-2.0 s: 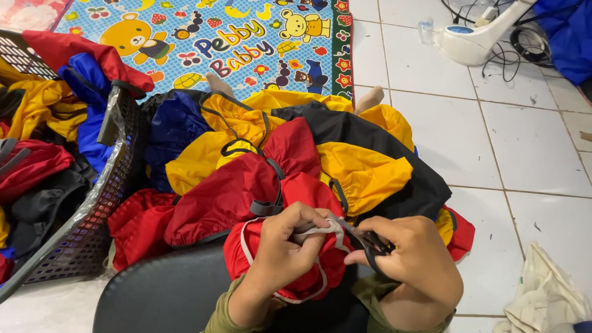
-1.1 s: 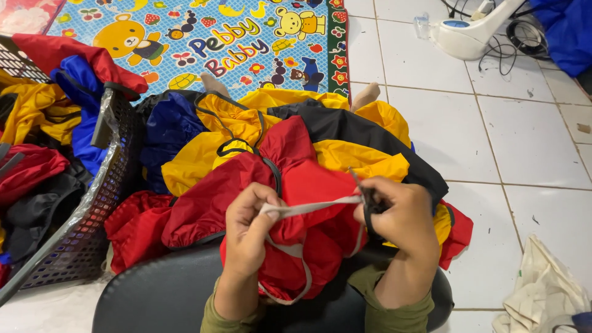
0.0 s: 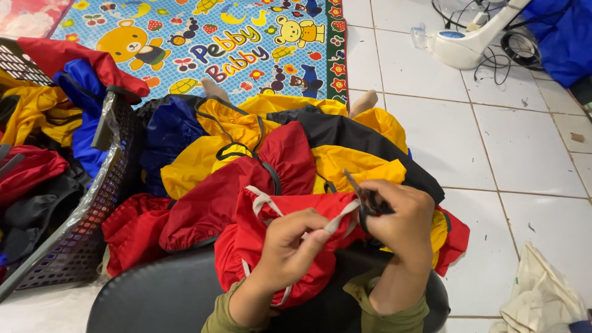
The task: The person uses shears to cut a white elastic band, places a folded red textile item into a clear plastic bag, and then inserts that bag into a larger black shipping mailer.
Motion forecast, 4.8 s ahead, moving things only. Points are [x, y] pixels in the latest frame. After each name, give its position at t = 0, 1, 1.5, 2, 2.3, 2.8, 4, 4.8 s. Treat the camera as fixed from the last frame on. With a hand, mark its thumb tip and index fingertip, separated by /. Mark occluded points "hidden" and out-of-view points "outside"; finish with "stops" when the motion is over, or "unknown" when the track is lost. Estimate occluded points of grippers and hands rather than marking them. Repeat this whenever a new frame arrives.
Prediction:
red fabric seat cover with white elastic: [278, 239] [299, 237] [300, 248] [296, 216] [310, 230] [325, 231] [336, 262] [317, 235]
black-handled scissors: [362, 198] [413, 225] [375, 220] [387, 191] [443, 217] [436, 206] [427, 197] [394, 224]
left hand: [326, 229]/[333, 232] [214, 192]/[209, 174] [314, 205]/[312, 207] [249, 193]/[252, 193] [206, 193]/[214, 185] [242, 187]/[237, 163] [323, 226]/[330, 229] [290, 207]/[288, 207]
right hand: [373, 203]/[361, 190] [384, 238]/[390, 237] [338, 233]/[368, 208] [369, 193]/[380, 180] [404, 230]/[408, 225] [408, 210]/[417, 208] [395, 208]/[405, 201] [358, 238]/[370, 212]

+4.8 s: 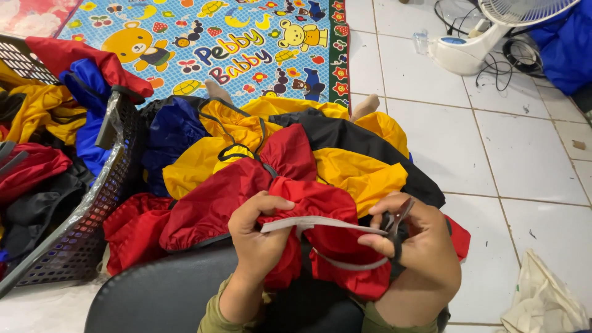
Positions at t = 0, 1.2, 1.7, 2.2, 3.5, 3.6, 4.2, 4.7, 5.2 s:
red fabric seat cover with white elastic: [319, 236] [324, 211] [316, 212] [305, 220] [302, 217] [298, 212] [301, 216] [287, 207] [289, 211]
black-handled scissors: [396, 227] [396, 210] [411, 177] [352, 188] [377, 188] [392, 186] [413, 191] [419, 174] [412, 201]
left hand: [293, 208]/[291, 208] [352, 251]/[329, 183] [267, 200]/[279, 210] [275, 202]/[288, 198] [291, 199]/[299, 191] [268, 190]/[274, 182] [246, 187]/[251, 178] [209, 177]/[187, 165] [315, 216]/[316, 213]
right hand: [360, 240]/[372, 214] [360, 207]/[380, 196] [405, 175]/[416, 163] [337, 199]/[339, 160] [373, 195]/[375, 173] [382, 197]/[388, 173] [371, 196]/[394, 179] [384, 177]/[403, 165] [369, 185]/[400, 177]

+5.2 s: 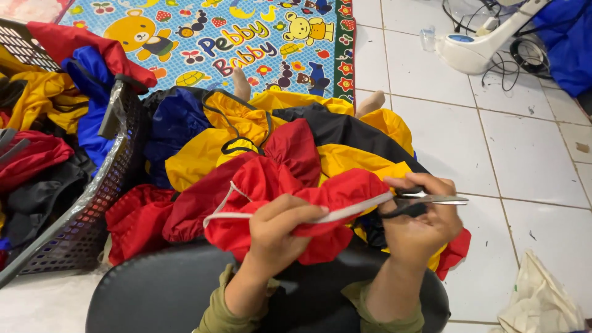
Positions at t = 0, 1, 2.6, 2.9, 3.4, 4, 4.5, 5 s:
red fabric seat cover with white elastic: [296, 208] [327, 233] outside outside outside outside [269, 331] [268, 310]
black-handled scissors: [421, 201] [431, 207] outside [378, 318] outside outside [400, 276] outside
left hand: [322, 214]/[324, 211] [264, 187]/[269, 181] unknown
right hand: [377, 184]/[410, 176] [398, 224]/[402, 216] outside [352, 307]/[359, 294] outside/[353, 324] outside [377, 276]/[389, 258] outside

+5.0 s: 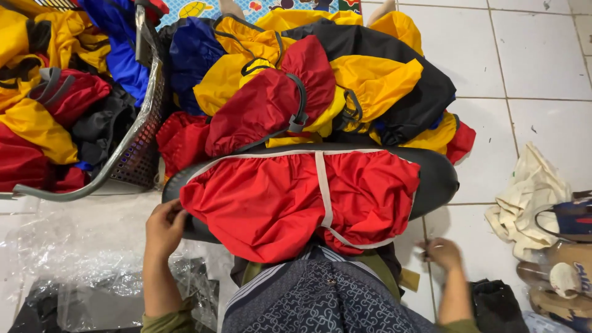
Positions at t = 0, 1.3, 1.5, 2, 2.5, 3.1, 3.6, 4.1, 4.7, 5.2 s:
red fabric seat cover with white elastic: [301, 203] [283, 200] [301, 215] [311, 194] [299, 196] [305, 233] [315, 200] [318, 186] [315, 198] [312, 196]
left hand: [181, 212]/[184, 204] [140, 222]/[149, 214] [121, 217]/[125, 215] [131, 207]/[145, 185] [146, 175]/[149, 165] [139, 227]/[156, 221] [152, 201]/[157, 202] [167, 186]/[166, 188] [183, 235]/[183, 234] [247, 172]/[240, 155]
right hand: [419, 242]/[422, 252] [406, 219]/[401, 213] [489, 272]/[467, 250] [472, 274]/[461, 228] [479, 194]/[493, 156] [476, 195]/[470, 188] [454, 164]/[448, 168] [441, 185]/[436, 186] [454, 219]/[444, 218] [365, 158]/[368, 136]

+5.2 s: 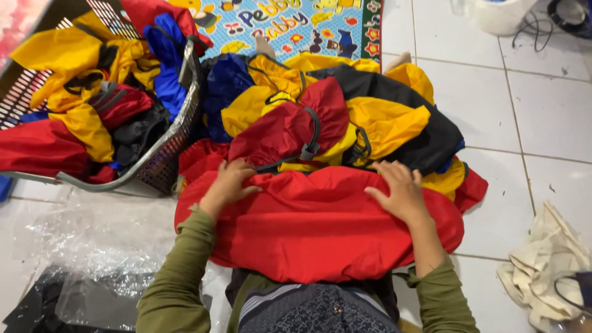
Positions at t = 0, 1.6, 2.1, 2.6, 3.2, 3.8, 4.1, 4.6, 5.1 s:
red fabric seat cover with white elastic: [319, 222] [323, 209] [324, 212] [324, 212] [300, 215] [314, 214] stops
small yellow sponge: hidden hidden hidden hidden hidden hidden outside [339, 251] [306, 242]
left hand: [259, 187]/[255, 171] [242, 231]/[228, 211] [230, 265]/[219, 244] [226, 299]/[223, 278] [172, 250]/[162, 251] [331, 265]/[335, 233] [335, 267]/[341, 234] [328, 256]/[323, 222] [310, 257]/[296, 219]

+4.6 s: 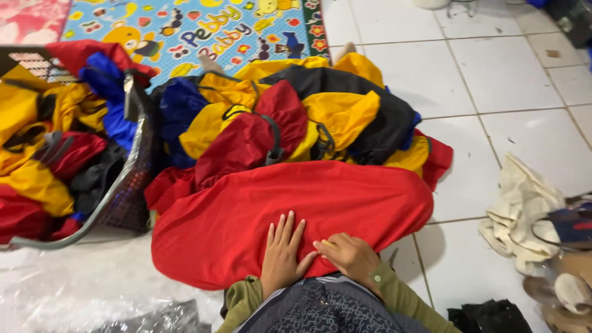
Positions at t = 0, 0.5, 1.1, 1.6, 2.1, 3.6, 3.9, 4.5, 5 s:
small yellow sponge: [327, 245] [289, 245] [287, 236] [266, 241] [246, 217] [167, 229] [191, 186] [218, 291] [275, 292]
left hand: [316, 253]/[304, 221] [299, 258]/[277, 225] [301, 259]/[270, 223] [303, 255]/[275, 223] [300, 255]/[275, 227] [290, 255]/[278, 231] [286, 261]/[277, 234] [203, 215]/[204, 206] [203, 215]/[201, 209]
right hand: [327, 250]/[320, 242] [302, 244]/[292, 232] [292, 237]/[287, 237] [271, 237]/[260, 227] [253, 214]/[245, 208] [175, 231]/[185, 230] [196, 193]/[195, 196] [228, 281]/[213, 284] [283, 277]/[271, 280]

